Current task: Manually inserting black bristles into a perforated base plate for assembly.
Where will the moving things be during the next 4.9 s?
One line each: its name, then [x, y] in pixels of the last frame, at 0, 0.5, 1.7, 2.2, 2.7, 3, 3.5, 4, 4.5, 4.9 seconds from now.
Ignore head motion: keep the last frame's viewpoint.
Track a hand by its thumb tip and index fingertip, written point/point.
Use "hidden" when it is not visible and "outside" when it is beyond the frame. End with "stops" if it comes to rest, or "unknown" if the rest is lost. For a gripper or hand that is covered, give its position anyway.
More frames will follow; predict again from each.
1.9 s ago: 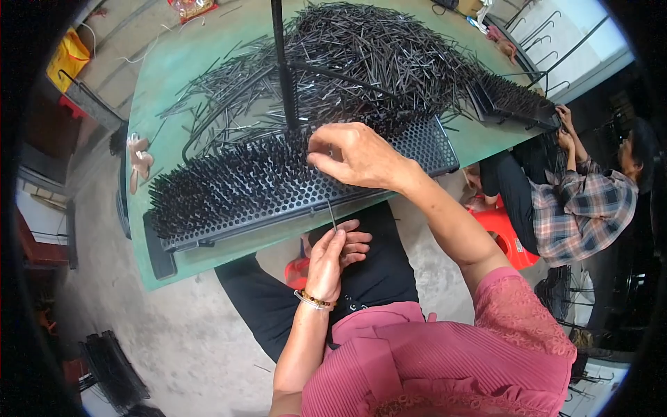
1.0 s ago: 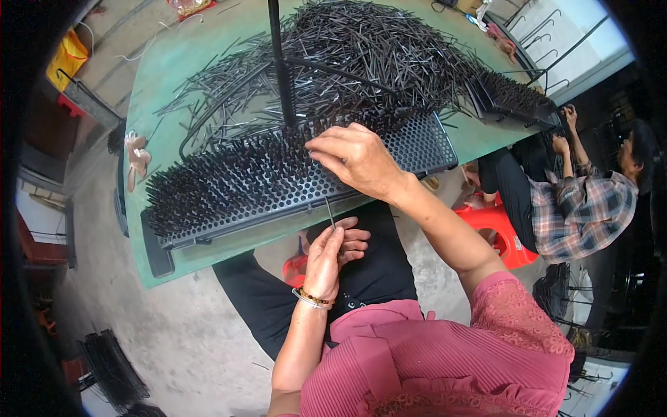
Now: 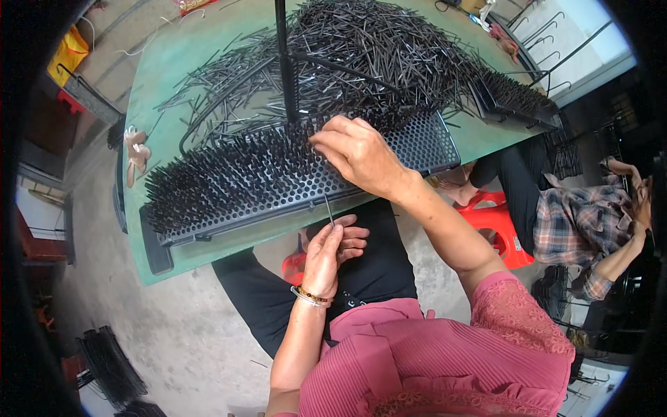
left hand: [339, 225]/[353, 219] [329, 224]/[343, 214] [337, 226]/[350, 220] [347, 224]/[355, 210] [341, 229]/[343, 217] [342, 231]/[343, 219] [255, 214]/[242, 189] [231, 187]/[214, 160] [249, 52]/[247, 23] [291, 71]/[287, 37]
right hand: [324, 150]/[319, 141] [347, 153]/[340, 140] [318, 152]/[312, 143] [334, 196]/[328, 187] [315, 152]/[313, 139] [309, 162]/[305, 148] [443, 131]/[450, 122] [432, 133]/[444, 121] [431, 141]/[444, 125] [432, 145]/[445, 125]

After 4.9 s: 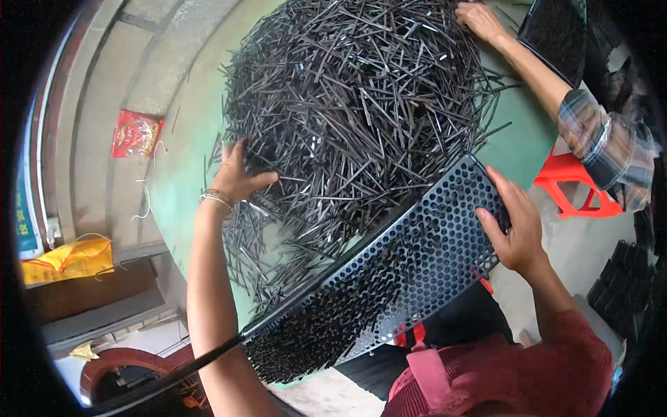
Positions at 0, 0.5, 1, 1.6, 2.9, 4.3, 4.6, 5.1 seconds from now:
left hand: [274, 181]/[242, 138] [272, 188]/[249, 137] [268, 177]/[250, 138] [261, 172]/[249, 147] [276, 185]/[250, 148] [284, 215]/[247, 174] [277, 202]/[251, 175] [255, 204]/[222, 178]

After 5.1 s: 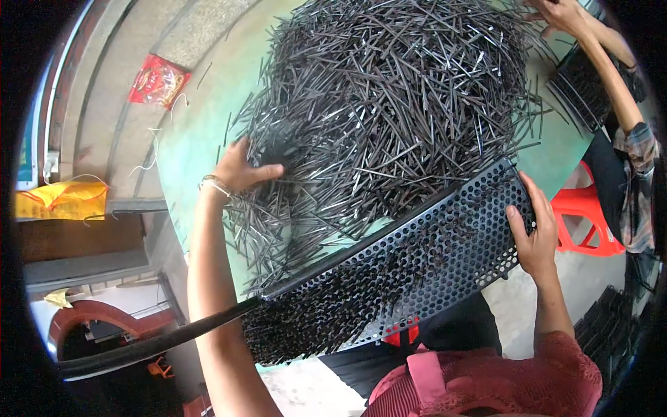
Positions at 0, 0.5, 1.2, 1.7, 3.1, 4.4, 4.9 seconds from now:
bundle of black bristles: hidden hidden hidden [269, 156] [233, 142] [211, 156] [225, 372]
left hand: [276, 170]/[244, 139] [252, 200]/[240, 155] [293, 176]/[257, 131] [282, 171]/[263, 142] [248, 150]/[240, 146] [194, 136]/[200, 147] [176, 356]/[196, 354]

